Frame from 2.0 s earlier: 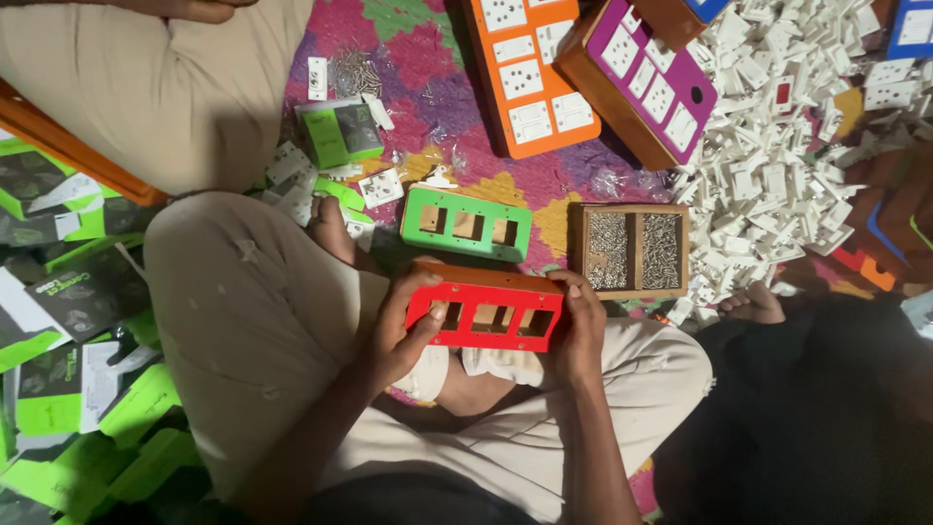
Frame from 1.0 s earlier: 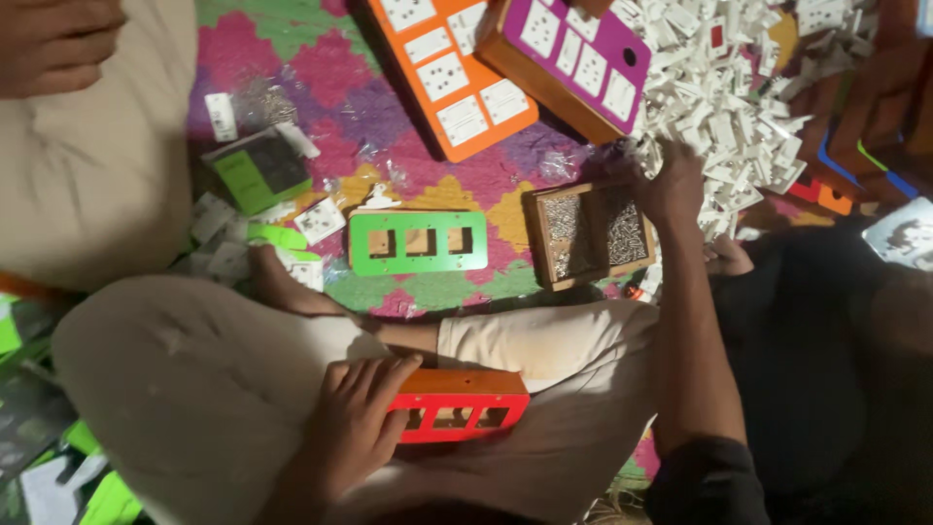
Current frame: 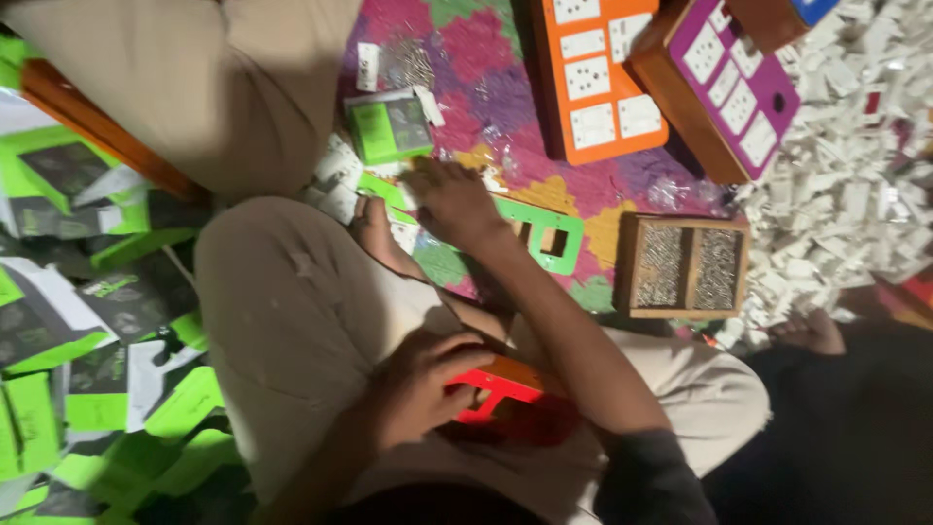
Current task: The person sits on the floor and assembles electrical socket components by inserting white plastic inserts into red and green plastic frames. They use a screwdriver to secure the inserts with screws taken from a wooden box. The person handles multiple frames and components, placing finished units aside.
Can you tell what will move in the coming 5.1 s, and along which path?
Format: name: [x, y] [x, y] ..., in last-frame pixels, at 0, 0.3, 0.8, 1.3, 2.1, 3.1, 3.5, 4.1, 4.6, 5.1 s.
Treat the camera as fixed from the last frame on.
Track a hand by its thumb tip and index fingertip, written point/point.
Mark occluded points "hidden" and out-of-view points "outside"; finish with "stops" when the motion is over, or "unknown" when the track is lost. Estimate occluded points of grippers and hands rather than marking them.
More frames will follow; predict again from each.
red plastic faceplate: [499, 401] [485, 392] [515, 359] [516, 348] [485, 380] [473, 386] [474, 380] [490, 377] [493, 368] [494, 368]
empty wooden switchboard box: [507, 378] [493, 371] [523, 334] [523, 327] [504, 356] [473, 347] [474, 340] [495, 373] [508, 368] [502, 368]
white square socket insert: [440, 180] [446, 174] [482, 379] [479, 353] [456, 378] [448, 381] [447, 377] [456, 373] stops
left hand: [471, 394]/[489, 356] [460, 385]/[471, 351] [463, 334]/[469, 316] [469, 359]/[465, 301] [432, 408]/[464, 341] [439, 405]/[453, 353] [444, 407]/[457, 350] [454, 418]/[459, 342] [467, 416]/[457, 336] [462, 413]/[468, 341]
right hand: [423, 212]/[409, 175] [448, 198]/[446, 153] [489, 378]/[488, 355] [506, 356]/[514, 355] [701, 252]/[715, 253] [468, 385]/[474, 370] [461, 364]/[487, 339] [488, 420]/[495, 389] [498, 435]/[515, 375] [505, 418]/[502, 358]

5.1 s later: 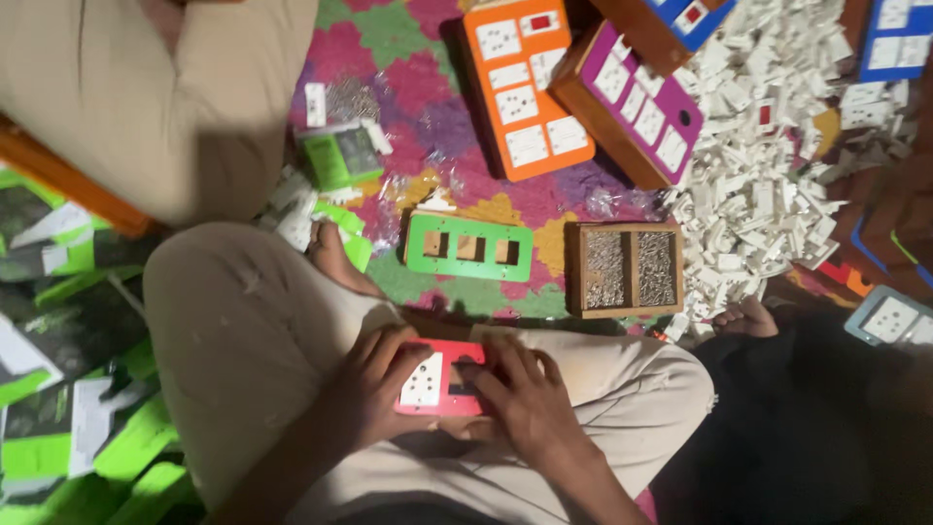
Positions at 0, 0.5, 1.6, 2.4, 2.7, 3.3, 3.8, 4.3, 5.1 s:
red plastic faceplate: [458, 379] [465, 387] [395, 277] [434, 267] [439, 273] [452, 277] [452, 274] [437, 265] [438, 265]
empty wooden switchboard box: [462, 375] [470, 385] [494, 232] stops
white square socket insert: [421, 379] [433, 381] [418, 333] [447, 316] [453, 321] [460, 326] [457, 321] [449, 313] [449, 313]
left hand: [429, 427]/[429, 353] [440, 426]/[441, 356] [436, 359]/[442, 317] [463, 334]/[467, 303] [464, 339]/[461, 311] [467, 339]/[456, 305] [461, 340]/[459, 321] [460, 331]/[470, 317] [458, 333]/[469, 326]
right hand: [473, 429]/[466, 370] [467, 434]/[487, 400] [516, 227]/[529, 239] [603, 266]/[598, 262] [484, 318]/[482, 326] [485, 315]/[480, 321] [479, 321]/[478, 312] [495, 337]/[482, 314] [506, 336]/[481, 297]

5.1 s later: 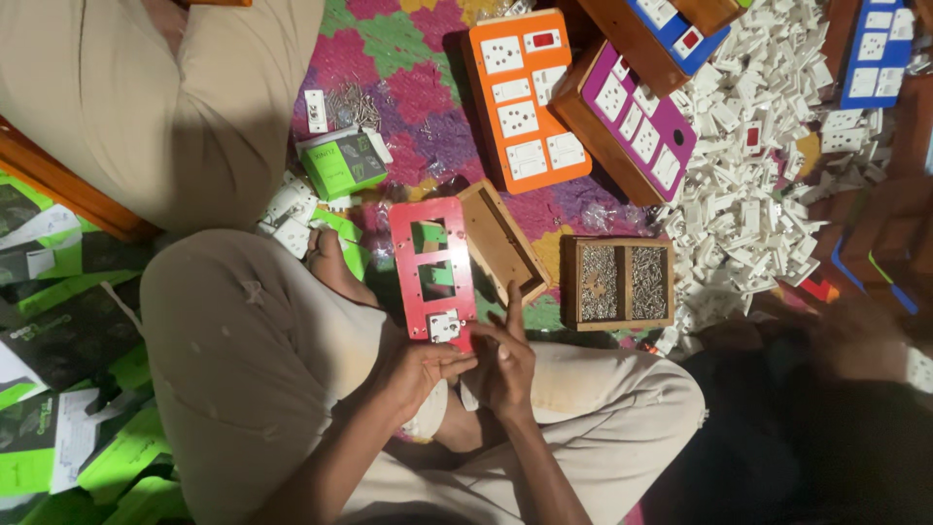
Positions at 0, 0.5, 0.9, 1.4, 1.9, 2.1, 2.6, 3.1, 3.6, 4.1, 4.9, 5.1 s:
red plastic faceplate: [434, 277] [430, 283] [477, 313] [486, 353] [490, 354] [489, 353] [494, 354] [493, 355] [501, 366] [490, 397] [452, 332] [457, 336]
white square socket insert: [445, 325] [438, 333] [434, 342] [456, 368] [455, 371] [458, 373] [461, 373] [460, 375] [459, 397] [451, 413] [432, 353] [444, 359]
left hand: [453, 345]/[465, 338] [449, 353]/[463, 329] [425, 363]/[453, 314] [444, 397]/[474, 341] [445, 408]/[472, 366] [451, 414]/[471, 373] [460, 421]/[473, 373] [465, 422]/[471, 373] [465, 423]/[466, 383] [437, 419]/[449, 388] [422, 375]/[426, 344] [433, 380]/[435, 351]
right hand: [504, 350]/[478, 310] [500, 352]/[469, 337] [644, 256]/[640, 252] [634, 257]/[641, 265] [654, 266]/[654, 262] [541, 363]/[522, 366] [481, 412]/[479, 383] [474, 420]/[470, 392] [489, 407]/[481, 390] [473, 419]/[463, 396] [591, 294]/[588, 292] [596, 293]/[605, 292]

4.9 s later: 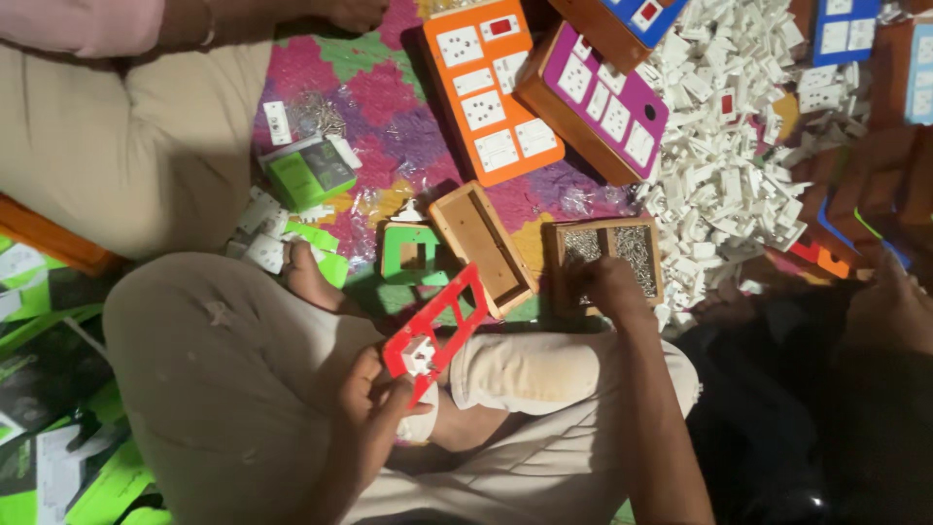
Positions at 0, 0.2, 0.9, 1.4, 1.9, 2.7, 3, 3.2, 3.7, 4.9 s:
red plastic faceplate: [436, 331] [442, 334] [459, 336] [464, 339] [463, 356] [471, 368] [474, 374] stops
white square socket insert: [418, 354] [430, 359] [450, 369] [453, 377] [456, 389] [465, 404] [467, 407] [468, 409] stops
left hand: [409, 377]/[411, 345] [421, 381]/[421, 352] [444, 400]/[433, 354] [447, 401]/[434, 351] [451, 412]/[443, 363] [459, 419]/[451, 377] [467, 421]/[456, 378] [466, 422]/[458, 380] [466, 426]/[462, 382] [468, 430]/[467, 382]
right hand: [581, 279]/[577, 278] [584, 278]/[594, 276] [485, 360]/[483, 353] [463, 366]/[460, 356] [472, 370]/[474, 370] [476, 397]/[477, 387] [480, 398]/[484, 391] [479, 399]/[485, 391] [482, 399]/[484, 393] [494, 394]/[489, 393]

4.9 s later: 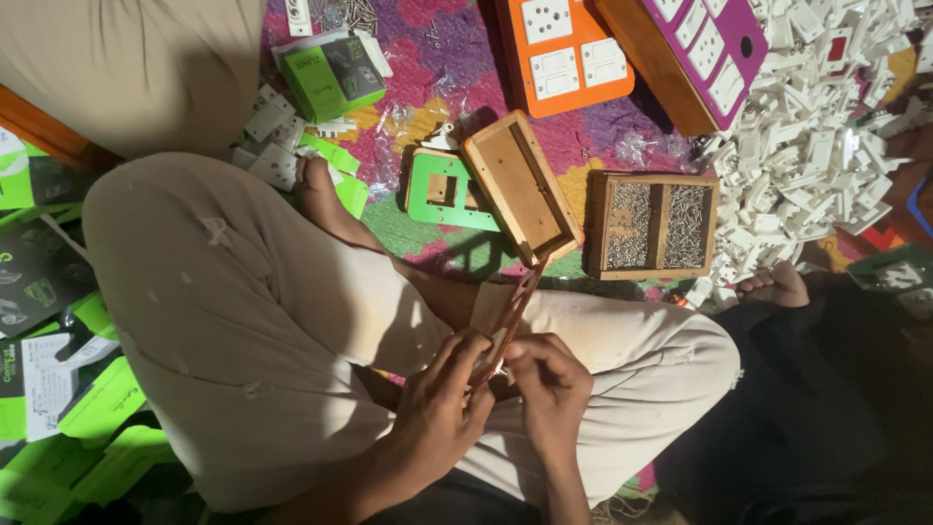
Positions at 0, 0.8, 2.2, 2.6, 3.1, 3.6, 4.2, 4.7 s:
red plastic faceplate: [504, 330] [511, 325] [420, 353] [427, 368] [469, 365] [485, 371] [486, 358] [487, 360]
white square socket insert: [493, 367] hidden [400, 376] [412, 374] [426, 372] [438, 371] [442, 359] [440, 359]
narrow white switch insert: [335, 127] [335, 127] [335, 127] [403, 223] [497, 356] [470, 374] [472, 358] [472, 359]
left hand: [484, 387]/[489, 336] [489, 390]/[494, 339] [382, 424]/[392, 397] [405, 402]/[392, 390] [427, 378]/[461, 333] [426, 386]/[476, 327] [457, 384]/[466, 330] [454, 388]/[464, 335]
right hand: [513, 351]/[508, 349] [524, 346]/[507, 347] [521, 156]/[509, 149] [345, 106]/[359, 105] [506, 352]/[494, 323] [470, 369]/[463, 352] [666, 207]/[678, 208] [698, 214]/[703, 206]

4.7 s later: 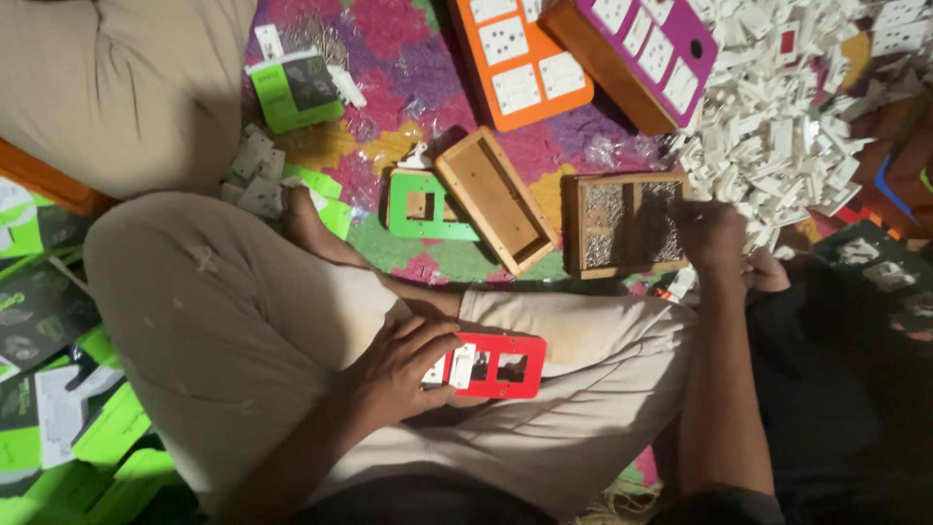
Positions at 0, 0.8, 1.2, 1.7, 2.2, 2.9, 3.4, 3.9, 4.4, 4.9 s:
red plastic faceplate: [478, 365] [484, 367] [484, 364] [484, 368] [453, 302] [441, 266] [435, 270] [434, 266] [433, 268] [423, 264]
white square socket insert: [433, 367] [440, 369] [441, 368] [445, 376] [413, 331] [432, 313] [425, 310] [430, 317] [432, 319] [416, 312]
narrow white switch insert: [462, 365] [461, 372] [461, 370] [466, 370] [436, 312] [441, 276] [436, 274] [433, 277] [432, 279] [422, 274]
left hand: [448, 394]/[453, 342] [461, 397]/[458, 340] [459, 398]/[463, 338] [445, 403]/[462, 340] [433, 353]/[433, 296] [425, 309]/[443, 277] [420, 290]/[436, 271] [414, 309]/[444, 287] [414, 311]/[446, 287] [413, 312]/[439, 291]
right hand: [675, 208]/[680, 200] [483, 367]/[469, 348] [489, 371]/[471, 351] [503, 358]/[492, 344] [594, 239]/[595, 242] [466, 281]/[459, 275] [461, 281]/[457, 272] [460, 294]/[465, 281] [496, 308]/[463, 287] [546, 253]/[539, 240]

